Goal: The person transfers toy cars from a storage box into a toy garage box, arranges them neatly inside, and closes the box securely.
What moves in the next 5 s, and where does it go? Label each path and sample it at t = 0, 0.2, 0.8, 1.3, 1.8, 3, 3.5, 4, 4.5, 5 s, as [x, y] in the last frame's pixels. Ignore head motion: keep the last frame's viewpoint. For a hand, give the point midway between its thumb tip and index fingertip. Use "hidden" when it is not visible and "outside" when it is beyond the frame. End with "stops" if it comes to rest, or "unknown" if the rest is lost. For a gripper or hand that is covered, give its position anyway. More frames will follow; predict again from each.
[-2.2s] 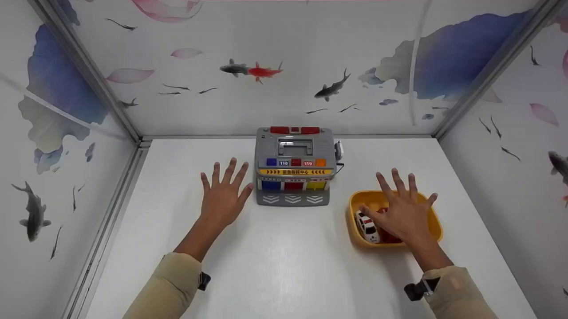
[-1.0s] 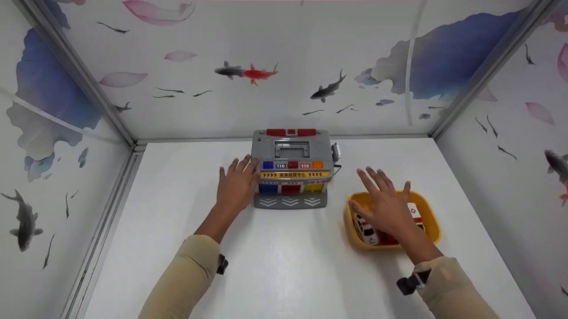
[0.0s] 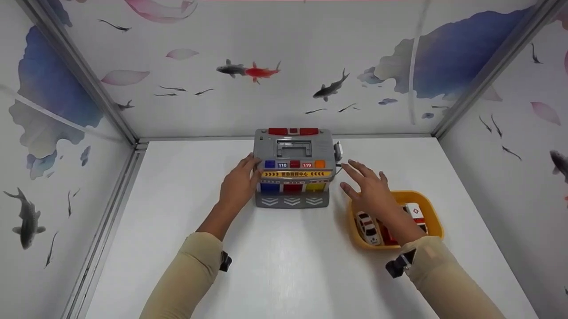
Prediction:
right hand: [345, 176] [339, 175] [330, 174] [331, 174] [331, 174] [331, 176] [332, 176] [333, 175] [342, 186] [371, 200]

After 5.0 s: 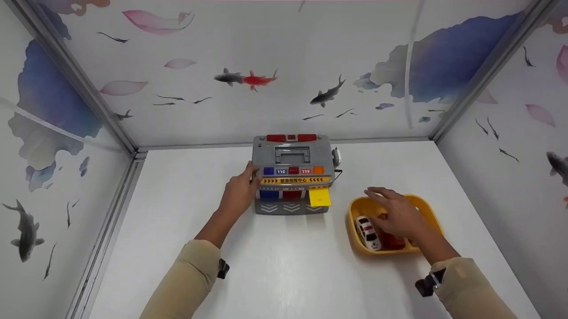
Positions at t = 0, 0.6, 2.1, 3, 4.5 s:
white toy ambulance: [412, 218] [412, 218] [409, 225] [407, 213] [361, 214]
right hand: [370, 204] [394, 214] [406, 227] [402, 211] [359, 211]

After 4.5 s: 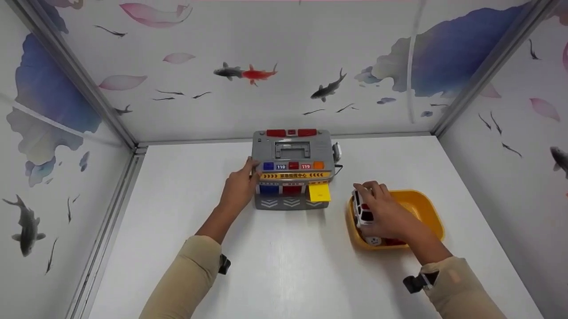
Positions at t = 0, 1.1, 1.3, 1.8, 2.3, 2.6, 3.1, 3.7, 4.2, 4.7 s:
white toy ambulance: [361, 209] [343, 216] [341, 218] [340, 221] [335, 226] [330, 231] [322, 230] [320, 222] [315, 220] [315, 215]
right hand: [359, 206] [339, 215] [338, 217] [337, 219] [334, 226] [327, 231] [320, 231] [320, 222] [315, 220] [317, 215]

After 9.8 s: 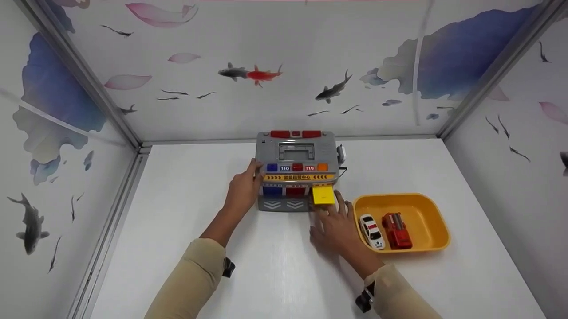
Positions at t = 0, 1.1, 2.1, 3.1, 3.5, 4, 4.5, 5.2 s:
right hand: [316, 215] [339, 205] [323, 188] [325, 184] [324, 180] [326, 179] [327, 181] [324, 185]

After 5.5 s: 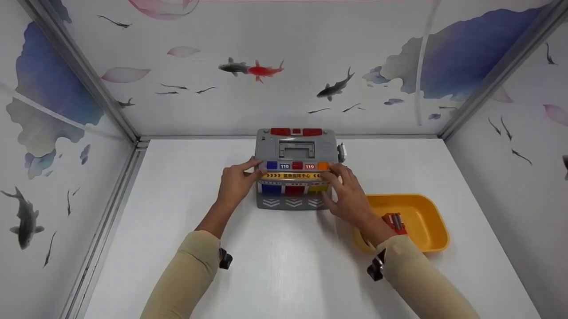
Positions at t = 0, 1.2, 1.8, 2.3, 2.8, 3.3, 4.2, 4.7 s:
right hand: [325, 184] [301, 179] [300, 181] [302, 182] [301, 184] [312, 190] [351, 201] [367, 207]

